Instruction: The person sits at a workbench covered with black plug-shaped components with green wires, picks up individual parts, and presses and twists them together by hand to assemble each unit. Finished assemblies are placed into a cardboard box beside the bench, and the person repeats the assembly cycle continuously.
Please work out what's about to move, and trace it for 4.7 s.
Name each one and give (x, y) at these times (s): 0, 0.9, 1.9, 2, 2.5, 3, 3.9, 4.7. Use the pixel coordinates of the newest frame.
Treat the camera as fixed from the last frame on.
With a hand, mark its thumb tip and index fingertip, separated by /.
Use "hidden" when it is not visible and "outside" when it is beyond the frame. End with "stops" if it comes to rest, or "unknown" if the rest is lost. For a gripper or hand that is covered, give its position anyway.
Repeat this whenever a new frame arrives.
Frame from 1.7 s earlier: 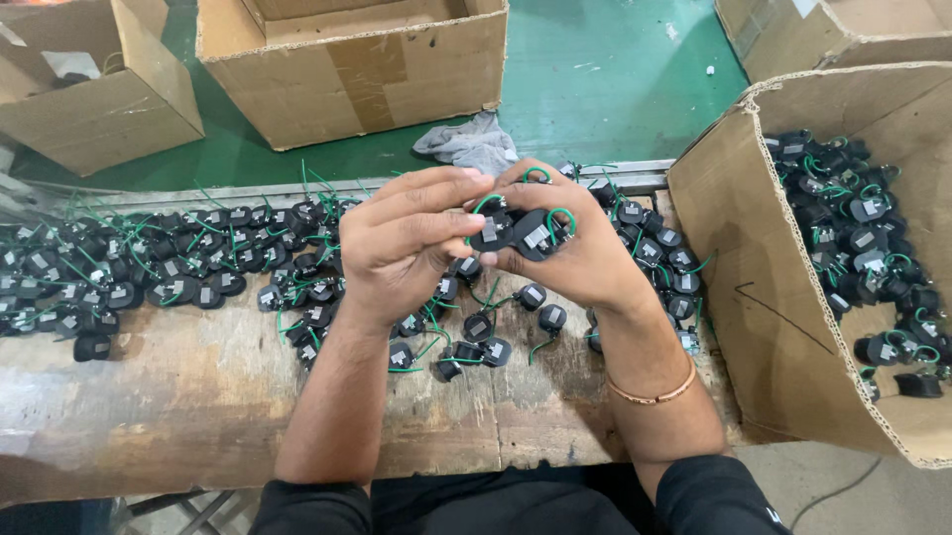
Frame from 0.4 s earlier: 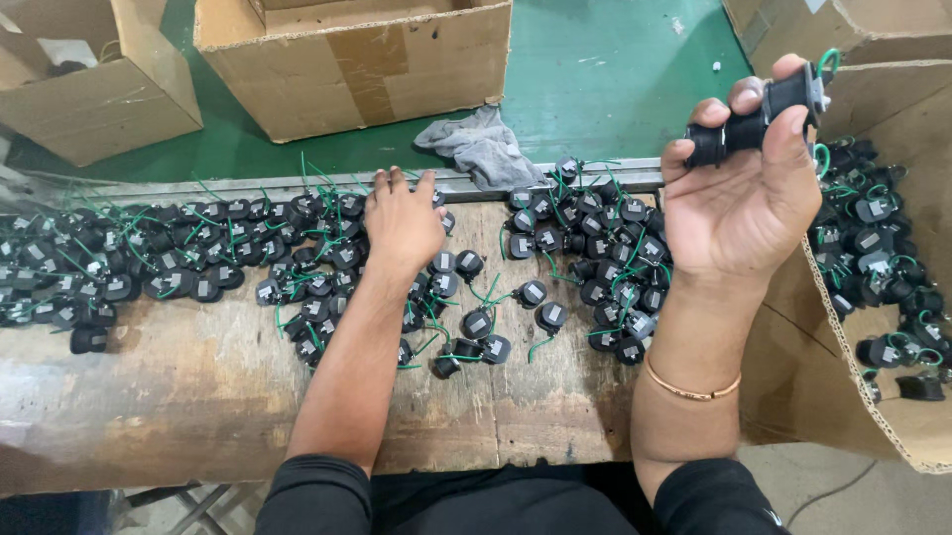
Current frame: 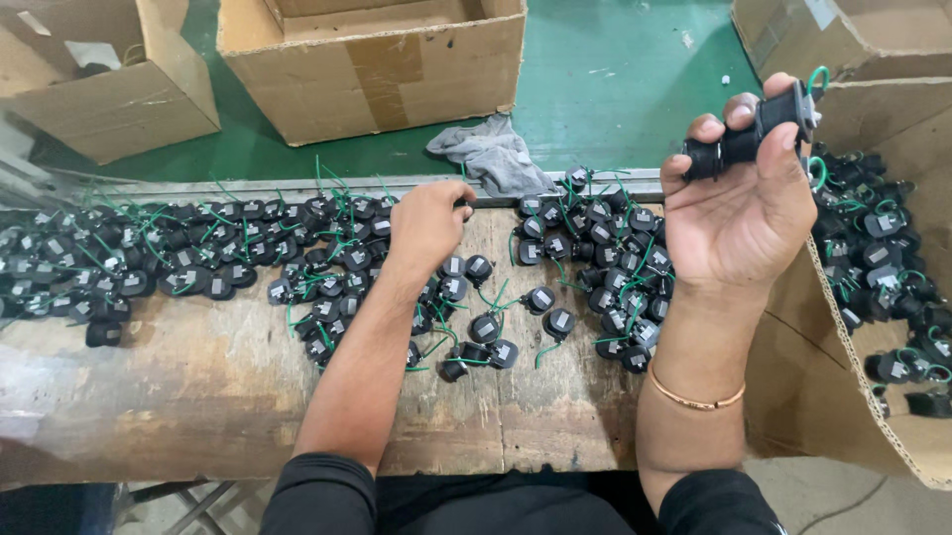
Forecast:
bunch of black components with green wires: (751, 131) (529, 193) (592, 161) (614, 152) (630, 146) (512, 186) (532, 196) (550, 202)
black component with green wire: (461, 204) (498, 217) hidden hidden hidden hidden hidden hidden
black component with green wire: hidden hidden (423, 204) (423, 204) (450, 191) (461, 220) (479, 231) (488, 231)
left hand: (469, 211)/(469, 194) (471, 194)/(481, 165) (405, 176)/(371, 143) (410, 194)/(382, 156) (436, 179)/(426, 150) (443, 187)/(425, 183) (481, 205)/(456, 202) (483, 204)/(463, 191)
right hand: (788, 144)/(776, 116) (532, 215)/(508, 162) (619, 163)/(607, 115) (647, 150)/(634, 108) (665, 142)/(656, 105) (517, 218)/(516, 148) (494, 245)/(530, 161) (505, 248)/(555, 163)

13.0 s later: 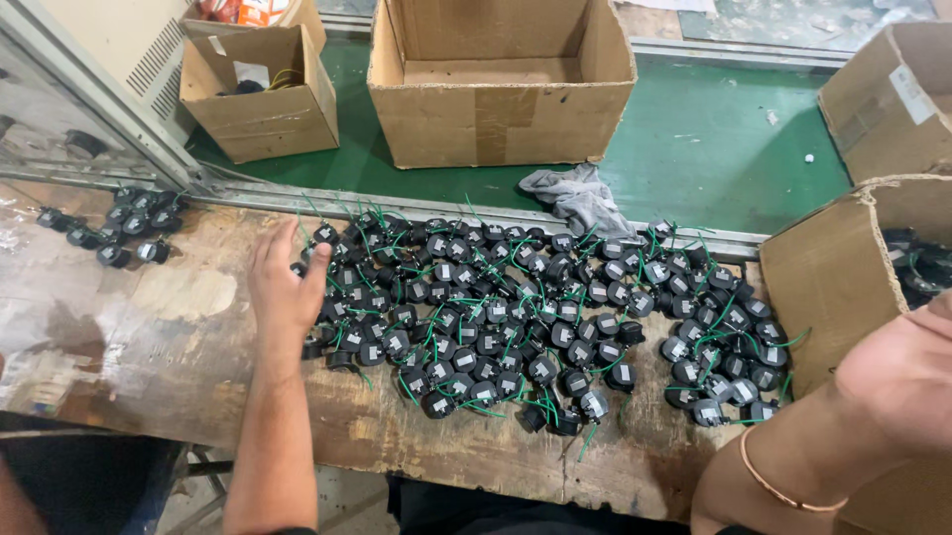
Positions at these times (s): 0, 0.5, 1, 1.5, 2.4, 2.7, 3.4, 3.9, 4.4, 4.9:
black component with green wire: hidden hidden hidden (578, 281) (600, 262) (588, 272) (713, 231) (721, 230) (712, 231) (729, 228)
left hand: (332, 245)/(303, 218) (503, 275)/(493, 262) (494, 267)/(495, 262) (565, 270)/(582, 263) (583, 266)/(584, 247) (586, 265)/(572, 253) (567, 309)/(559, 290) (561, 295)/(564, 293) (559, 307)/(561, 300) (561, 284)/(549, 279)
right hand: outside outside (856, 376)/(888, 343) (623, 337)/(627, 232) (607, 288)/(609, 238) (587, 283)/(596, 246) (664, 238)/(741, 183) (687, 221)/(689, 190) (678, 222)/(680, 199) (688, 219)/(694, 200)

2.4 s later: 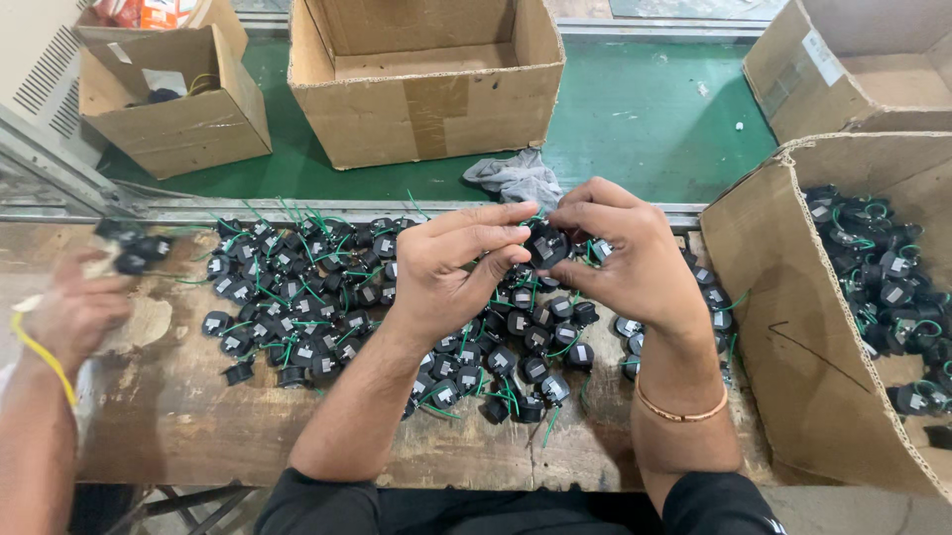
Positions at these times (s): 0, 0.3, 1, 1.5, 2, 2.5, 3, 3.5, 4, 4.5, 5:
black component with green wire: (544, 245) (534, 256) (647, 204) (655, 202) (647, 204) (662, 200) (663, 202) (657, 205) (650, 208) (602, 233) (561, 255)
black component with green wire: hidden hidden hidden hidden hidden hidden hidden hidden hidden (503, 276) (530, 258)
left hand: (528, 251)/(526, 232) (531, 250)/(516, 239) (525, 294)/(516, 277) (518, 281)/(520, 280) (517, 293)/(519, 286) (515, 271)/(504, 267) (517, 274)/(495, 266) (513, 281)/(497, 274) (488, 271)/(487, 266) (497, 242)/(496, 243) (521, 260)/(515, 243)
right hand: (555, 271)/(552, 221) (535, 268)/(539, 229) (603, 215)/(668, 155) (624, 197)/(621, 166) (616, 198)/(614, 175) (625, 194)/(627, 175) (623, 195)/(626, 177) (619, 197)/(621, 179) (610, 201)/(613, 182) (497, 312)/(494, 262) (529, 282)/(520, 237)

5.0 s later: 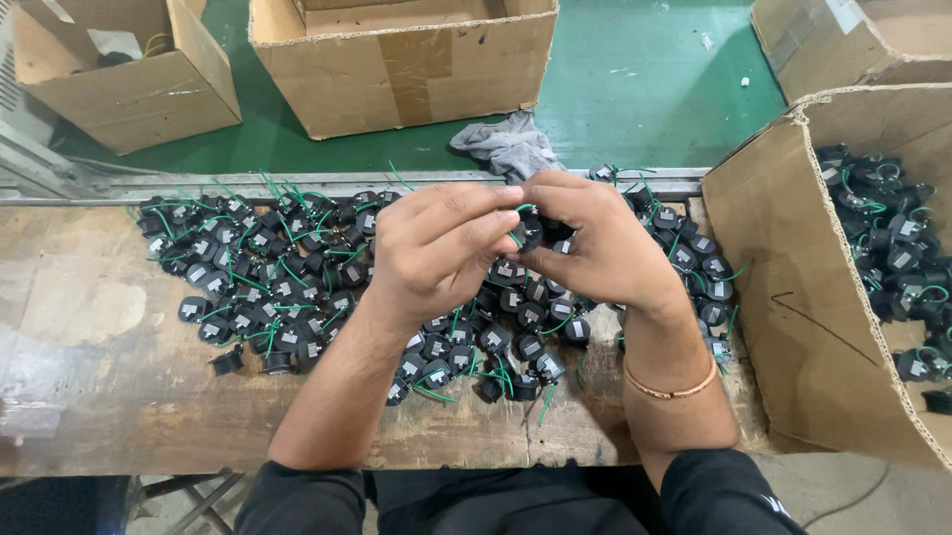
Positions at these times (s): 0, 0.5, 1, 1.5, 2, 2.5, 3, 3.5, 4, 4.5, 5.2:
black component with green wire: (524, 232) (516, 240) (576, 199) (590, 196) (522, 237) (549, 213) (545, 219) hidden hidden hidden hidden
black component with green wire: hidden hidden hidden (459, 239) (476, 266) (503, 227) (501, 234) (596, 174) hidden hidden hidden
bunch of black components with green wires: hidden hidden hidden hidden hidden hidden hidden (596, 177) (674, 143) (631, 157) (522, 253)
black component with green wire: hidden hidden hidden hidden hidden hidden hidden hidden hidden (458, 216) (468, 251)
left hand: (514, 234)/(507, 216) (505, 219)/(490, 211) (446, 228)/(448, 223) (465, 209)/(464, 198) (476, 216)/(471, 204) (493, 230)/(489, 211) (499, 226)/(472, 215) (430, 252)/(441, 229) (420, 236)/(421, 231) (449, 211)/(444, 201) (460, 213)/(442, 199)
right hand: (523, 257)/(512, 208) (516, 262)/(507, 215) (546, 222)/(555, 165) (539, 224)/(531, 173) (486, 301)/(479, 234) (501, 256)/(500, 201) (501, 256)/(494, 204) (585, 214)/(590, 155) (704, 125)/(697, 125) (657, 141)/(624, 103) (471, 289)/(462, 234)

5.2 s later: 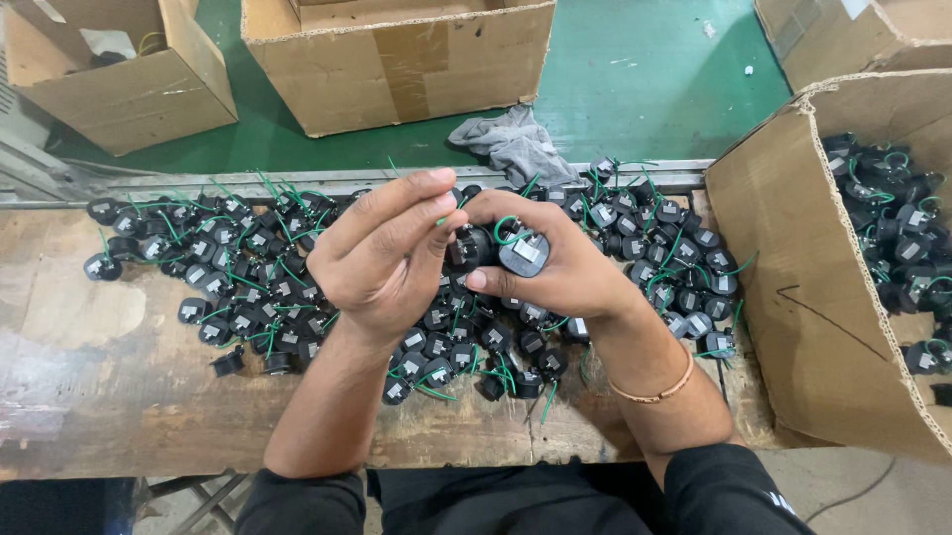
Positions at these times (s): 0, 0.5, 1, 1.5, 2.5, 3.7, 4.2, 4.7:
bunch of black components with green wires: (522, 250) (542, 241) (538, 247) (598, 215) (612, 149) (541, 209) (550, 205) (665, 126)
black component with green wire: (467, 248) (489, 239) (486, 248) (571, 209) hidden hidden hidden hidden
black component with green wire: hidden hidden hidden hidden (427, 234) (482, 229) (491, 235) hidden
left hand: (458, 210)/(440, 196) (467, 262)/(464, 219) (483, 226)/(464, 218) (444, 234)/(438, 220) (437, 203)/(445, 191) (494, 248)/(464, 224) (481, 218)/(466, 181) (488, 262)/(490, 254)
right hand: (471, 287)/(461, 231) (491, 278)/(485, 218) (483, 285)/(483, 222) (554, 251)/(567, 187) (620, 151)/(607, 99) (503, 240)/(504, 181) (517, 236)/(520, 173) (723, 102)/(694, 92)

